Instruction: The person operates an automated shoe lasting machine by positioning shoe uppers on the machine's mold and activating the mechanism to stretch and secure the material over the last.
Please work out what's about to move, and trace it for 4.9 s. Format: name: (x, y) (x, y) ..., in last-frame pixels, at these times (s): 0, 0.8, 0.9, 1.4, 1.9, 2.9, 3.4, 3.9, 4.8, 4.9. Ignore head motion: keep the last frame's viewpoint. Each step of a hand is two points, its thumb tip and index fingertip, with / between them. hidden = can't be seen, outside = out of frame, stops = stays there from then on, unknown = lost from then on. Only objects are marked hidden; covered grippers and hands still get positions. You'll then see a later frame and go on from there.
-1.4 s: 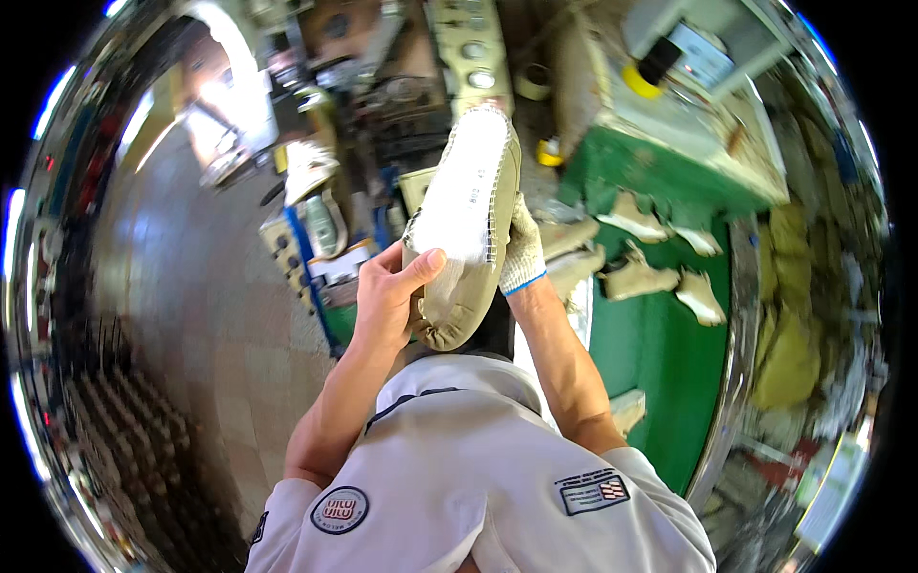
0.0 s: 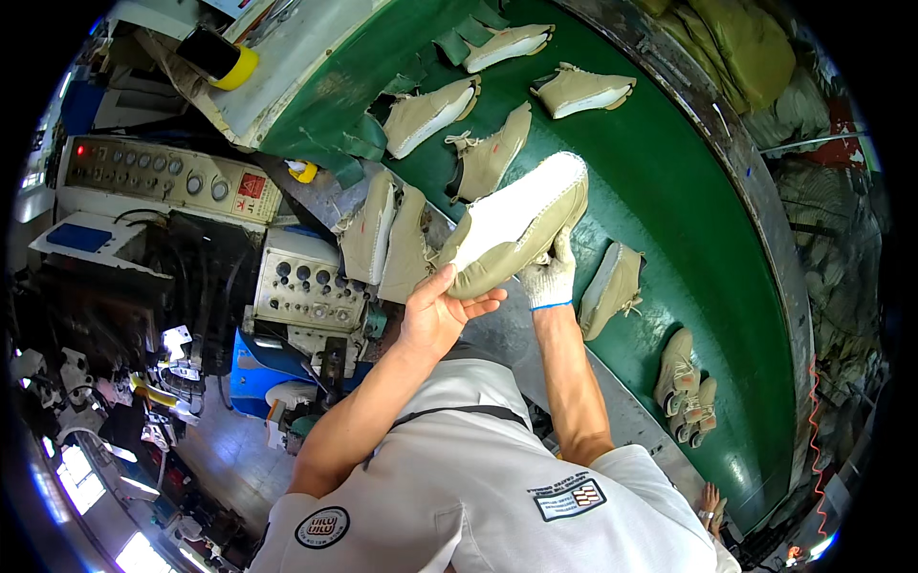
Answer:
beige shoe upper with white insole: (514, 226) (546, 221) (567, 219) (594, 211) (594, 211) hidden hidden hidden hidden hidden
beige shoe upper with white insole: (369, 229) (369, 229) (369, 229) (376, 218) (343, 257) (310, 524) (323, 523) (321, 518) (317, 508) (317, 506)
beige shoe upper with white insole: (407, 248) (407, 248) (407, 248) (407, 248) (418, 251) (274, 539) (283, 537) (281, 537) (275, 532) (272, 537)
left hand: (445, 263)/(481, 256) (485, 264)/(499, 272) (473, 275)/(475, 276) (388, 204)/(361, 194) (339, 240)/(340, 237) (292, 517)/(292, 506) (304, 516)/(307, 504) (302, 510)/(305, 498) (298, 502)/(299, 488) (298, 501)/(300, 487)
right hand: (564, 225)/(546, 213) (589, 218)/(575, 213) (595, 210)/(586, 210) (411, 241)/(444, 214) (428, 227)/(434, 222) (246, 497)/(270, 487) (264, 494)/(286, 483) (263, 482)/(286, 477) (263, 463)/(279, 457) (261, 467)/(273, 460)

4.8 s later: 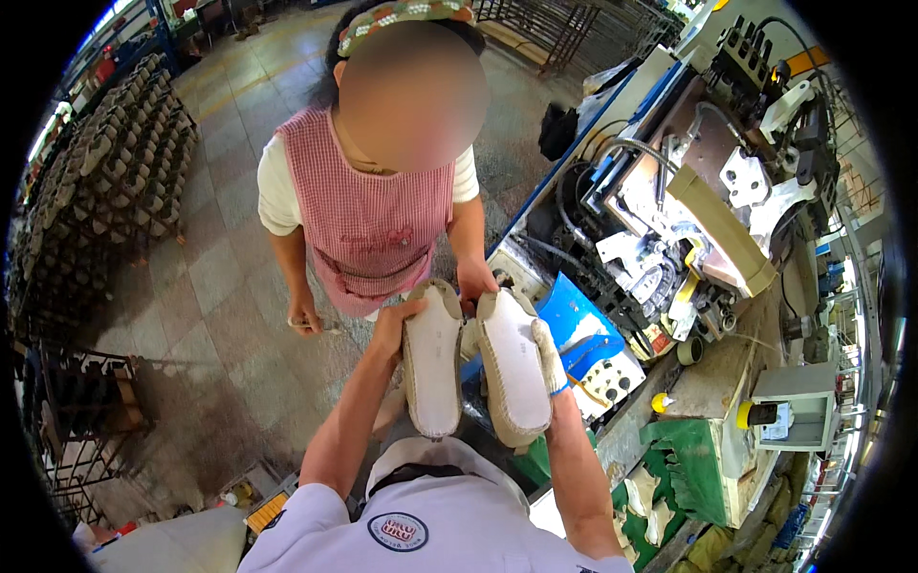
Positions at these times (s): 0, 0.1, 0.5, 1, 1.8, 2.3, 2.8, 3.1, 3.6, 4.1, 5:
beige shoe upper with white insole: (433, 358) (434, 357) (433, 357) (418, 359) (439, 362) (449, 365) (469, 369) (493, 381) (487, 367) (479, 350) (474, 342)
beige shoe upper with white insole: (512, 367) (512, 363) (510, 344) (496, 290) (442, 256) stops
left hand: (422, 303)/(433, 304) (421, 301)/(430, 302) (421, 302)/(431, 305) (406, 300)/(415, 304) (432, 301)/(437, 308) (442, 300)/(450, 305) (466, 305)/(472, 313) (500, 313)/(504, 321) (506, 300)/(510, 303) (501, 282)/(510, 279) (487, 280)/(497, 282)
right hand: (536, 323)/(510, 323) (536, 319)/(512, 316) (545, 306)/(527, 300) (542, 264)/(538, 261) (491, 299)/(491, 275) (466, 322)/(486, 279) (486, 323)/(498, 288) (517, 331)/(531, 302) (518, 325)/(548, 293) (511, 310)/(537, 278) (518, 344)/(546, 319)

